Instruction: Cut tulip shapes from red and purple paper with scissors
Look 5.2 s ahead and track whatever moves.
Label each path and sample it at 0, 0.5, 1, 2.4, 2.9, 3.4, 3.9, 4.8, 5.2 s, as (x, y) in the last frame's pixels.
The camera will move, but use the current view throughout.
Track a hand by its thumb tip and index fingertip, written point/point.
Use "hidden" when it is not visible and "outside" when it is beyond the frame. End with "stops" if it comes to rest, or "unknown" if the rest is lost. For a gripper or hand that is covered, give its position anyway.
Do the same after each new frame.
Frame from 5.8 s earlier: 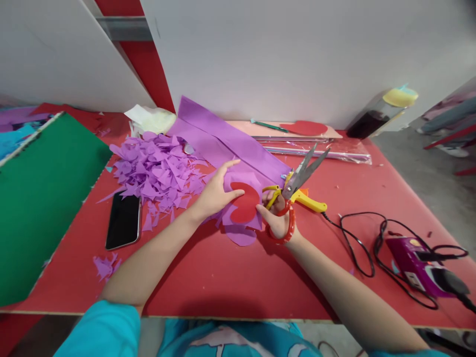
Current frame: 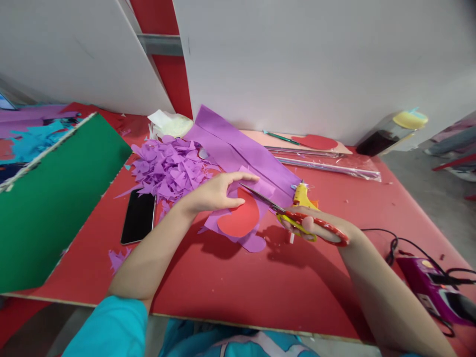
scissors with red and yellow handles: hidden hidden (285, 213) (286, 217) (286, 214) (293, 189) (289, 196) (282, 206) (286, 209)
red paper tulip template: (241, 216) (242, 216) (241, 216) (241, 223) (239, 222) (232, 215) (232, 208) (254, 218) (255, 217)
small purple paper piece: (235, 218) (236, 218) (235, 219) (236, 225) (234, 224) (229, 217) (227, 210) (249, 223) (250, 225)
left hand: (240, 201)/(259, 180) (240, 201)/(259, 180) (240, 201)/(259, 181) (245, 210)/(265, 183) (244, 209)/(259, 166) (236, 203)/(248, 154) (232, 195)/(243, 153) (249, 207)/(257, 180) (257, 215)/(251, 198)

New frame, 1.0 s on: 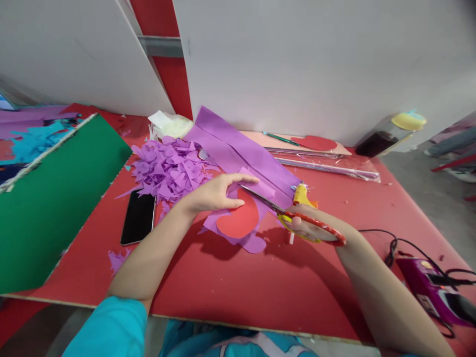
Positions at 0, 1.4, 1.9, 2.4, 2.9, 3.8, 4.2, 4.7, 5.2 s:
scissors with red and yellow handles: (285, 213) (285, 217) (285, 215) (293, 190) (289, 196) (281, 207) (286, 210) (295, 210) (294, 212)
red paper tulip template: (240, 216) (241, 224) (238, 222) (232, 215) (231, 208) (253, 218) (254, 218) (251, 220) (250, 222)
small purple paper piece: (235, 219) (236, 226) (234, 225) (228, 218) (227, 210) (248, 224) stops
left hand: (240, 202)/(259, 182) (245, 210)/(264, 184) (243, 209)/(258, 167) (236, 203)/(247, 155) (232, 196)/(243, 154) (249, 208)/(256, 181) (256, 215)/(251, 199) (250, 215)/(246, 211) (252, 218)/(249, 213)
right hand: (285, 219)/(298, 228) (290, 225)/(299, 230) (284, 225)/(301, 228) (298, 185)/(287, 206) unknown

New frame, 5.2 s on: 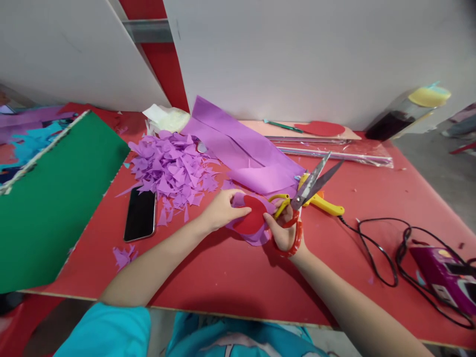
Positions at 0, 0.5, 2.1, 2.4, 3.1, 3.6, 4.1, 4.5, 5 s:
scissors with red and yellow handles: (297, 203) (297, 204) (268, 208) (267, 210) (266, 217) (265, 217) (267, 216) stops
red paper tulip template: (251, 215) (252, 213) (239, 181) (238, 187) (235, 188) (236, 189) (237, 189) (240, 189) (242, 189)
small purple paper piece: (250, 220) (252, 220) (238, 189) (237, 193) (235, 195) (235, 195) (236, 195) (239, 194) (240, 195)
left hand: (253, 211)/(249, 205) (253, 211)/(253, 204) (239, 176)/(238, 169) (238, 182)/(237, 175) (235, 183)/(234, 177) (235, 184)/(233, 177) (236, 183)/(233, 178) (238, 184)/(236, 178) (240, 184)/(237, 178)
right hand: (263, 213)/(274, 208) (265, 211)/(272, 206) (273, 226)/(254, 214) unknown

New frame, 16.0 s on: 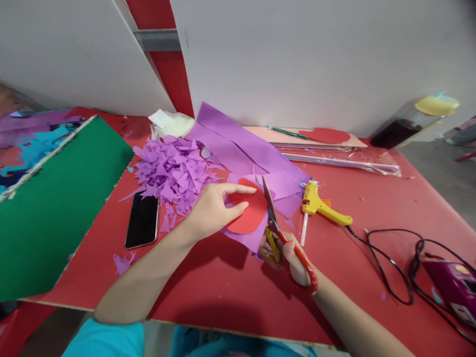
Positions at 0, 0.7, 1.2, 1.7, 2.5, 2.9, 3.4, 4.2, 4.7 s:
right hand: (286, 243)/(265, 250) (291, 241)/(261, 248) (292, 243)/(257, 243) (290, 243)/(263, 252) stops

